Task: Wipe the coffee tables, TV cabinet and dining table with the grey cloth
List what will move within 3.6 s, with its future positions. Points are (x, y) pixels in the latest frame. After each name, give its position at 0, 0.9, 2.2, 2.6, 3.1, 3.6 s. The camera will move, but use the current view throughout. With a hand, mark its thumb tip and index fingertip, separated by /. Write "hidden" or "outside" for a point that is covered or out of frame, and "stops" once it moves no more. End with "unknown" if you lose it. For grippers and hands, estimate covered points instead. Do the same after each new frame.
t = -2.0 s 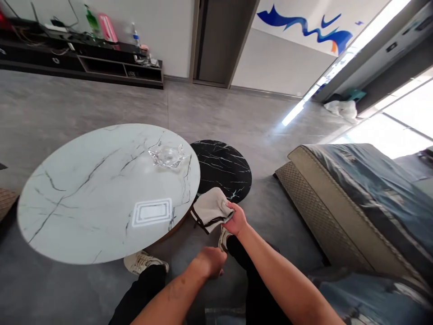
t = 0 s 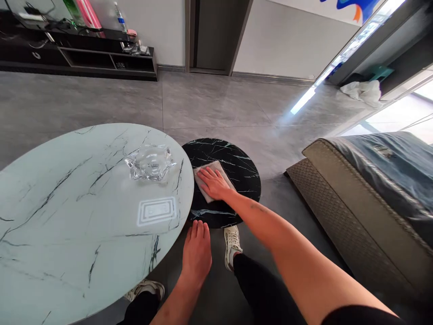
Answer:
grey cloth: (213, 181) (233, 151) (207, 176) (251, 183) (207, 202) (208, 213)
left hand: (203, 243)/(205, 225) (205, 250)/(207, 226) (203, 249)/(210, 224) (203, 252)/(206, 224) (212, 253)/(212, 251) (210, 279)/(215, 269)
right hand: (201, 186)/(197, 174) (223, 146)/(227, 141) (203, 178)/(199, 167) (246, 184)/(247, 174) (194, 209)/(193, 193) (197, 226)/(191, 209)

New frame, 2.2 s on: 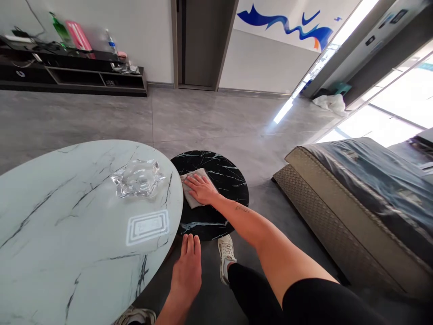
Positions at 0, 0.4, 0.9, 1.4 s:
grey cloth: (196, 187) (239, 191) (197, 214) (198, 226)
left hand: (194, 265)/(201, 236) (195, 267)/(197, 237) (204, 267)/(204, 265) (203, 297)/(208, 284)
right hand: (192, 189)/(188, 179) (234, 193)/(235, 183) (184, 222)/(183, 205) (188, 240)/(181, 222)

